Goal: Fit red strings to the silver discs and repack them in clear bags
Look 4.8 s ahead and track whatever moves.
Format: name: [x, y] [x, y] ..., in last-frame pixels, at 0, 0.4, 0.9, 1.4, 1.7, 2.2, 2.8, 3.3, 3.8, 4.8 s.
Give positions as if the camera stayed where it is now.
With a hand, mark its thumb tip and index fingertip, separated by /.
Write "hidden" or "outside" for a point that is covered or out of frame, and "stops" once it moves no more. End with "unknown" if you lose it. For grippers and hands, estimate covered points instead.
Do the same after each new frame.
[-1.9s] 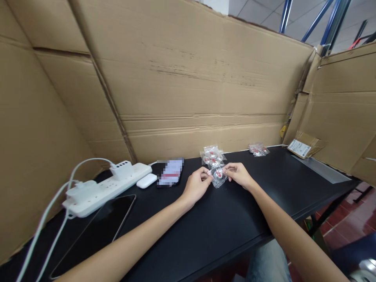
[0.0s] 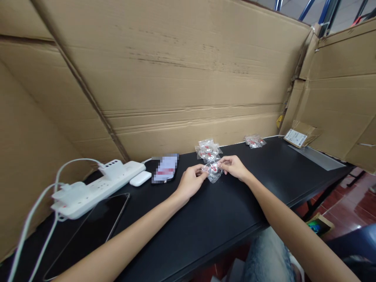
right hand: [217, 165]/[218, 167] [216, 165]/[217, 166] [216, 165]/[217, 167] [215, 167]/[217, 168] [215, 167]/[216, 168] [215, 167]/[217, 168] [216, 167]/[217, 168] [215, 167]/[217, 169] [216, 169]/[219, 169] [216, 173]/[217, 173]

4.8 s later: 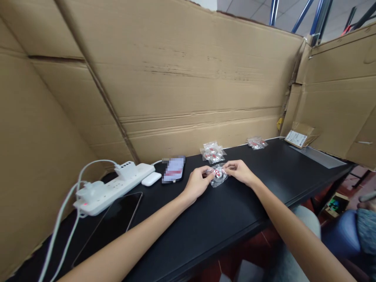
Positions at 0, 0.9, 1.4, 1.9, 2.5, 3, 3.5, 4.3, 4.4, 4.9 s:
small clear plastic bag: [218, 176] [218, 177] [221, 177] [222, 172] [220, 177] [227, 175] stops
left hand: [217, 173]/[216, 175] [217, 172]/[218, 173] [219, 172]/[221, 174] [217, 167]/[219, 171] [225, 169]/[228, 167] [223, 167]/[224, 168] [227, 172]/[228, 173] [224, 169]/[225, 170] [224, 169]/[225, 170] [222, 166]/[226, 165]
right hand: [221, 171]/[222, 172] [222, 172]/[224, 171] [223, 173]/[224, 172] [234, 160]/[235, 164] [230, 168]/[234, 166] [236, 163]/[239, 163] [230, 173]/[229, 173] [242, 164]/[239, 162] [243, 164]/[237, 167] [242, 162]/[244, 171]

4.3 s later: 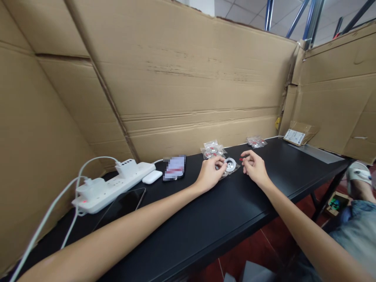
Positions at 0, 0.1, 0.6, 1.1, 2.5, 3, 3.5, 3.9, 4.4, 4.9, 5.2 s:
silver disc: [230, 164] [231, 165] [240, 158] [249, 164] hidden hidden hidden hidden [250, 164] stops
red string: hidden hidden hidden hidden [238, 164] [239, 166] [238, 166] [244, 165] [251, 163] [242, 170] [250, 159]
left hand: [227, 164]/[228, 165] [227, 164]/[228, 165] [225, 161]/[228, 161] [223, 168]/[219, 169] [228, 163]/[226, 163] [230, 160]/[231, 163] [241, 167]/[240, 169] [244, 171]/[245, 173] [240, 168]/[239, 170] [242, 170]/[237, 171] [239, 171]/[235, 171]
right hand: [244, 158]/[241, 157] [245, 159]/[240, 162] [244, 157]/[246, 165] [253, 162]/[257, 164] [244, 162]/[245, 167] [244, 164]/[242, 165] [240, 168]/[237, 166] [242, 170]/[242, 172] [255, 157]/[256, 166] [245, 164]/[246, 170] [256, 156]/[254, 162]

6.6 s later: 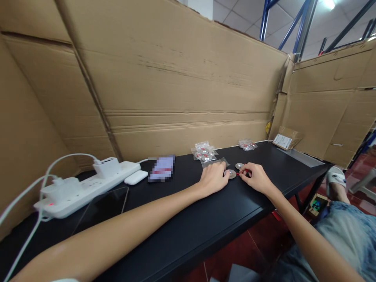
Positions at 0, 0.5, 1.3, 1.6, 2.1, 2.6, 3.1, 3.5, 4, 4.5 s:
silver disc: [231, 174] [229, 173] [228, 173] [229, 171] [228, 167] stops
red string: [241, 173] [238, 175] [238, 175] [238, 175] [232, 166] [232, 169] stops
left hand: [229, 170]/[225, 172] [224, 169]/[224, 170] [225, 171]/[225, 170] [228, 168]/[227, 170] [229, 164]/[228, 165] stops
right hand: [242, 174]/[240, 175] [245, 172]/[240, 163] [247, 169]/[246, 172] [246, 169]/[244, 170] [232, 167]/[227, 167] [233, 168]/[231, 170] stops

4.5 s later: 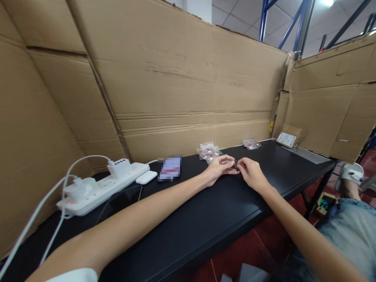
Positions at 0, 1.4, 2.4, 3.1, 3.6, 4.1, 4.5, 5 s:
silver disc: hidden hidden hidden hidden hidden hidden [244, 165] [239, 170]
left hand: [236, 163]/[235, 161] [240, 168]/[237, 167] [238, 169]/[236, 165] [237, 167]/[233, 164] [239, 165]/[237, 167] [233, 167]/[233, 171] [233, 168]/[235, 165] [237, 169]/[237, 169]
right hand: [240, 165]/[238, 167] [240, 167]/[238, 169] [239, 170]/[235, 171] [235, 173]/[236, 163] [233, 173]/[235, 162] [244, 171]/[244, 174] [249, 165]/[248, 166] [245, 165]/[242, 166]

